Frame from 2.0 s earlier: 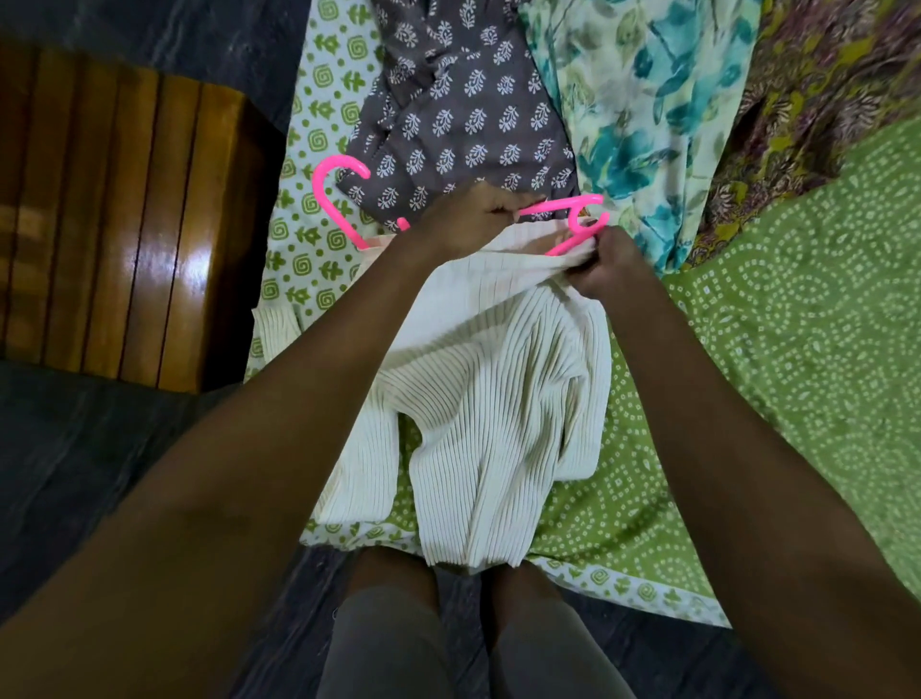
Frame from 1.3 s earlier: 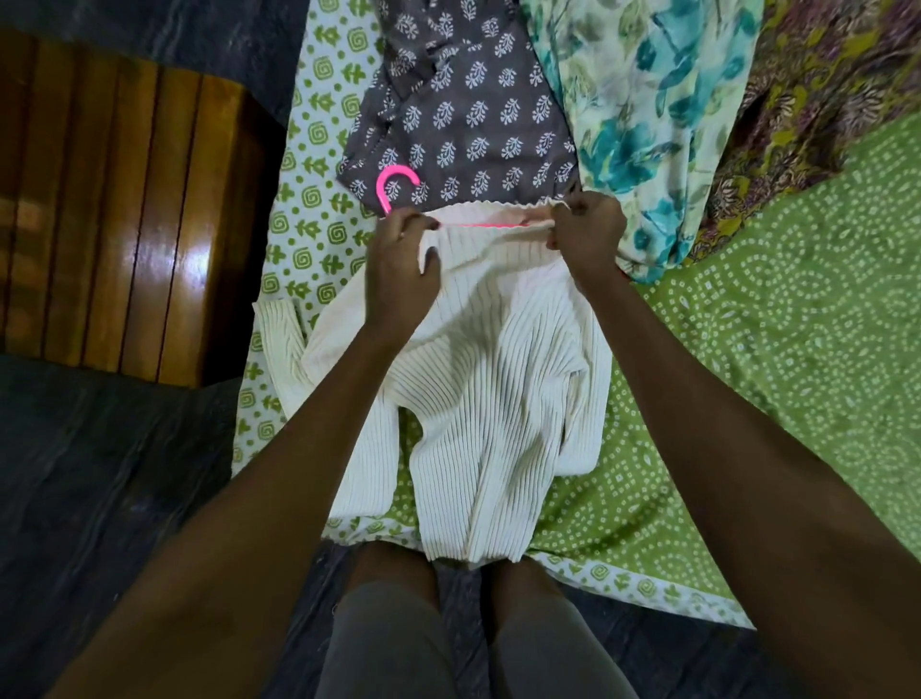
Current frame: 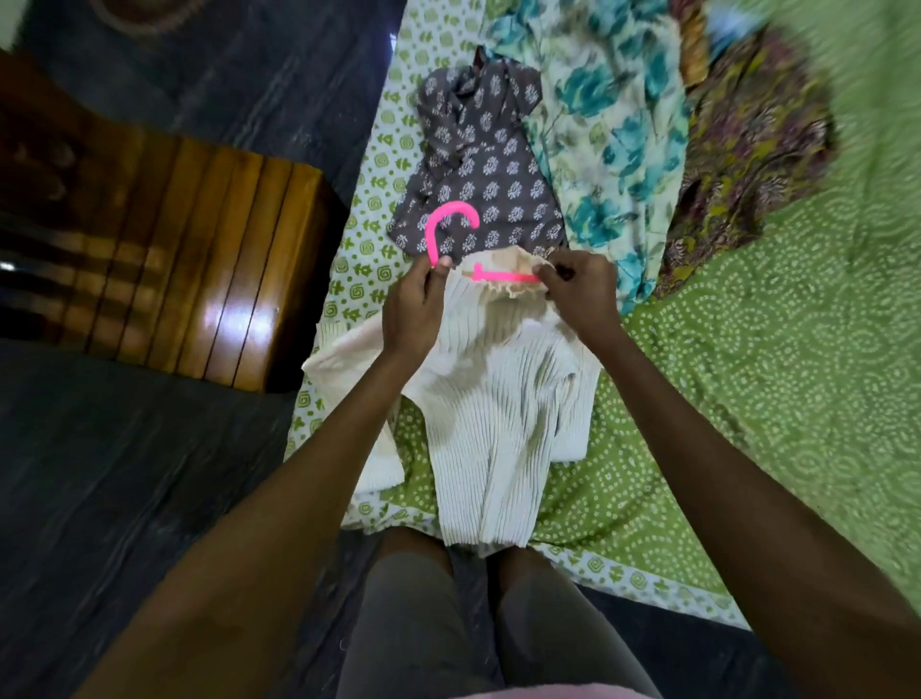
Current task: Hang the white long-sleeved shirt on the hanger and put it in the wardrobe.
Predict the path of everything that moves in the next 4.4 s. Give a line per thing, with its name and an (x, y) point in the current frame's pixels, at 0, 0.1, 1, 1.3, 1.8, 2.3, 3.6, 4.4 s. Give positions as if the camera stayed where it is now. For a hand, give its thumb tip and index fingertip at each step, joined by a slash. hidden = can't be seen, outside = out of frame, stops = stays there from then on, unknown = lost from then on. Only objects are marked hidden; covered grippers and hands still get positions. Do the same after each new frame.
white ribbed long-sleeved shirt: (482, 389) (491, 400) (592, 317) (476, 301) (581, 251) (687, 185) (813, 227) (723, 151)
right hand: (539, 265)/(545, 278) (571, 258)/(573, 271) outside outside outside unknown

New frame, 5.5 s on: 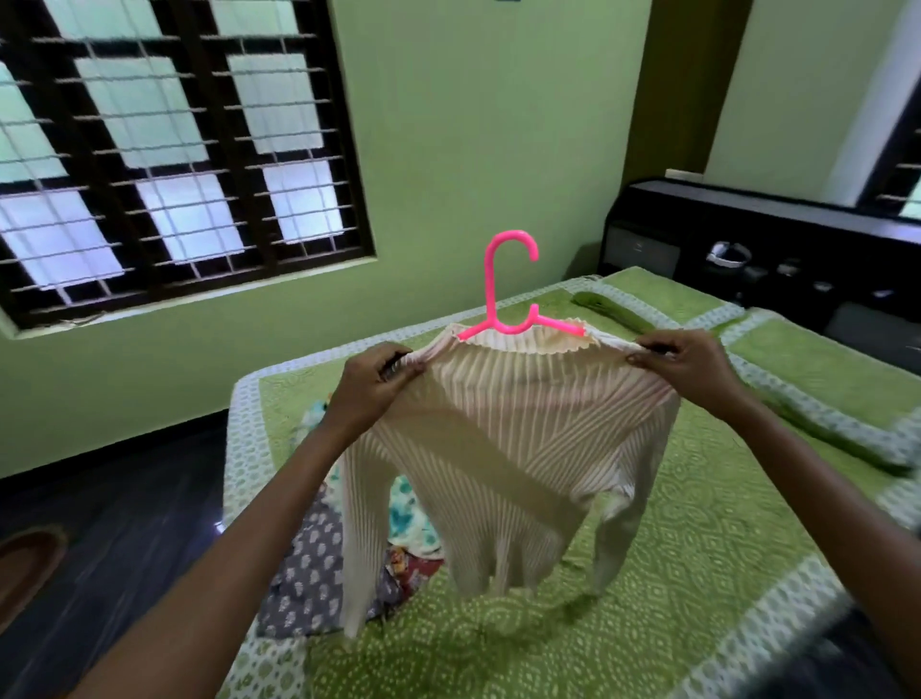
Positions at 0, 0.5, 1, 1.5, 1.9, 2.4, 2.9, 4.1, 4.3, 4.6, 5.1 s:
white ribbed long-sleeved shirt: (507, 454) (881, 463) outside outside outside hidden hidden hidden hidden hidden hidden
pink plastic hanger: (508, 324) (849, 311) outside outside outside hidden hidden hidden hidden hidden hidden
left hand: (428, 364)/(420, 362) (764, 332)/(741, 323) outside outside outside unknown
right hand: (639, 359)/(642, 345) outside outside outside unknown

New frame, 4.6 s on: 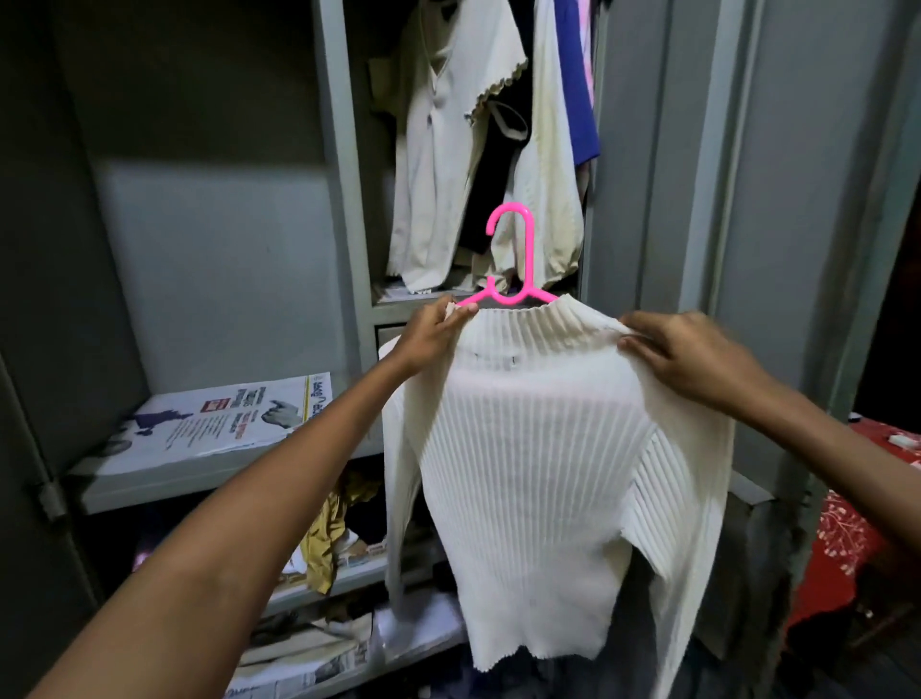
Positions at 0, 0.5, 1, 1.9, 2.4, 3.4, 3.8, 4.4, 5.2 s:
white ribbed long-sleeved shirt: (540, 468) (527, 333) (493, 206) (439, 132) (429, 138) (427, 138) (423, 140) (429, 146) (435, 131)
pink plastic hanger: (514, 295) (526, 110) outside outside outside outside stops
left hand: (478, 302)/(456, 320) (440, 245)/(414, 220) (405, 216)/(386, 175) (396, 78)/(374, 65) (392, 81)/(367, 79) (408, 138)/(385, 132) (462, 216)/(455, 238) (444, 286)/(434, 277) (429, 242)/(435, 246)
right hand: (621, 335)/(620, 330) (639, 145)/(657, 159) outside outside outside (463, 163)/(475, 153) (465, 231)/(462, 237) (473, 263)/(493, 269) (462, 249)/(458, 248)

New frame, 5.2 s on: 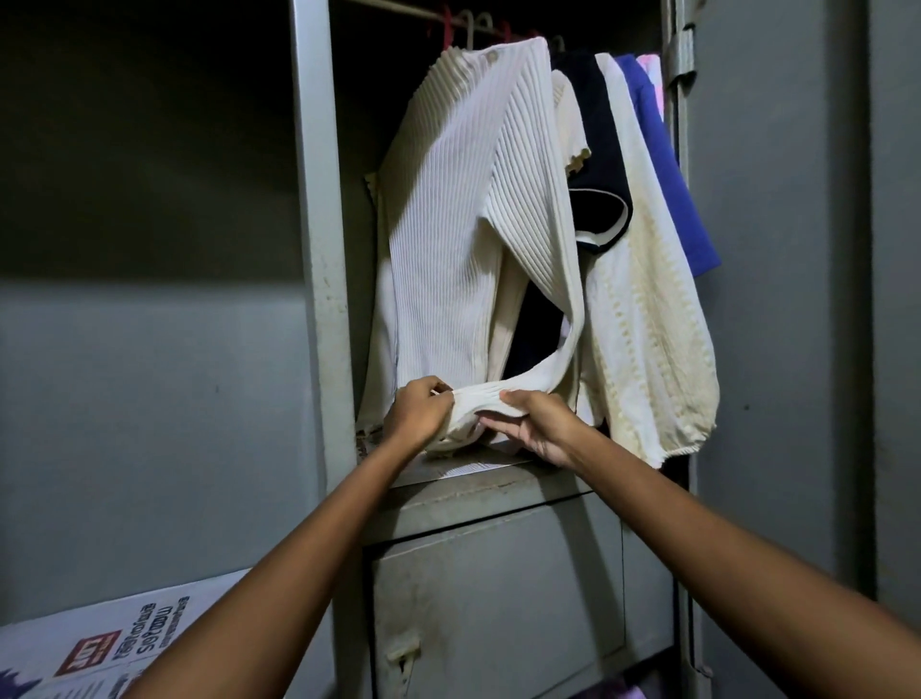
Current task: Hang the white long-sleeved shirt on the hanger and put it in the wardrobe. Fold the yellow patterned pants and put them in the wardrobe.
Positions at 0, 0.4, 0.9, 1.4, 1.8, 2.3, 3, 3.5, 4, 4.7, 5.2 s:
white ribbed long-sleeved shirt: (468, 238) (452, 242) (458, 238) (468, 416) hidden hidden hidden hidden hidden hidden hidden
left hand: (451, 394)/(457, 397) (488, 447)/(480, 427) (502, 441)/(475, 399) outside unknown
right hand: (501, 402)/(492, 398) (512, 424)/(552, 408) (525, 435)/(563, 415) outside unknown

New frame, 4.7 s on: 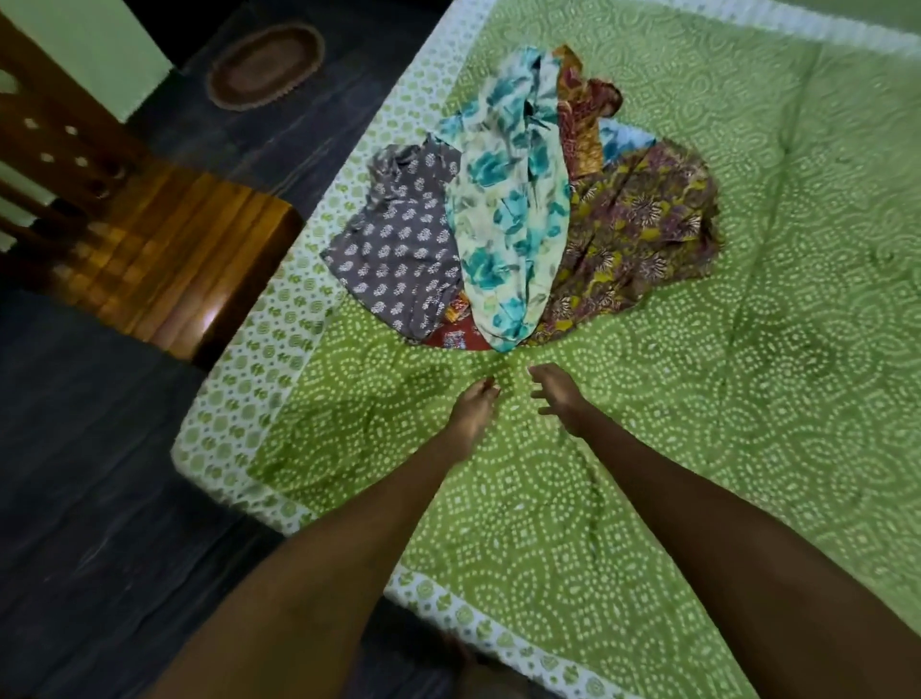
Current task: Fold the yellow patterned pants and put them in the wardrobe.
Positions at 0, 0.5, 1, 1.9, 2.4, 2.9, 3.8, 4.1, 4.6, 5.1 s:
yellow and brown patterned pants: (633, 231) (633, 231) (628, 271) (640, 352) (647, 331) (737, 204) (800, 183) (727, 296) (655, 361) (657, 281)
left hand: (496, 391)/(491, 385) (530, 367)/(531, 365) (568, 340)/(590, 357) (530, 371)/(578, 382) (504, 399)/(503, 399) (532, 262)/(561, 306) (735, 456)/(697, 402) (678, 202)/(616, 220) (692, 144)/(624, 144) (541, 30)/(556, 20)
right hand: (528, 370)/(527, 378) (550, 315)/(548, 311) (574, 370)/(566, 374) (811, 374)/(694, 320) (887, 132)/(794, 204) unknown

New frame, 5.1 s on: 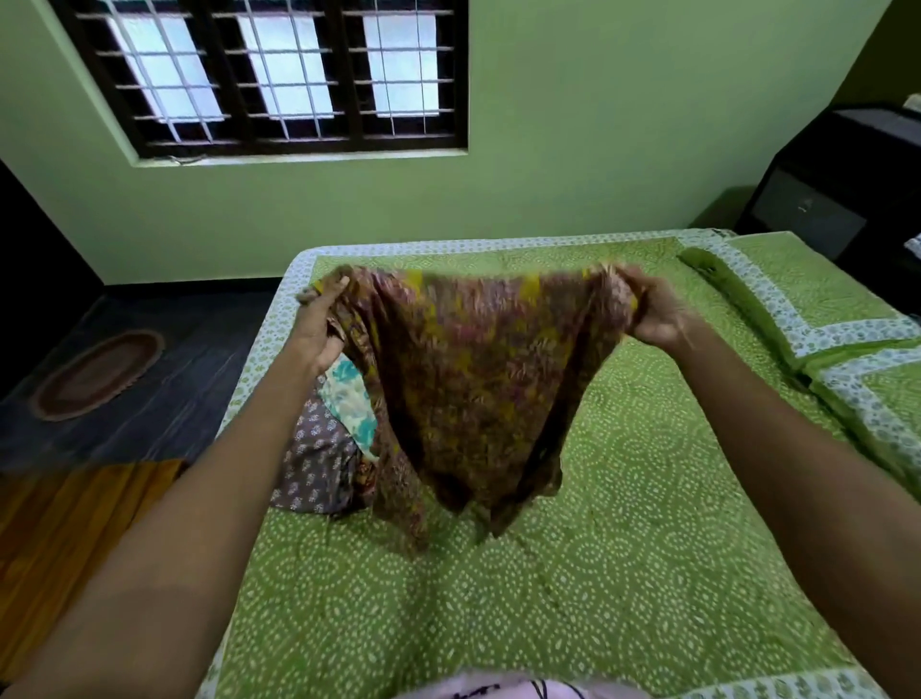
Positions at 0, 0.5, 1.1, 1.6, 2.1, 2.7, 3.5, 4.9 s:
yellow and brown patterned pants: (475, 382) (465, 395) (472, 385) (477, 388) (470, 387) (465, 385) (474, 414) (482, 397)
left hand: (364, 297)/(368, 292) (344, 327)/(355, 326) (353, 305)/(355, 319) (331, 297)/(342, 301) (334, 296)/(340, 302) (339, 291)/(334, 295) (473, 315)/(475, 312) (423, 295)/(416, 286)
right hand: (601, 281)/(593, 284) (593, 284)/(587, 282) (621, 285)/(618, 280) (646, 310)/(635, 310) (629, 320)/(613, 303) (611, 302)/(620, 311) (501, 317)/(508, 305) (587, 287)/(584, 289)

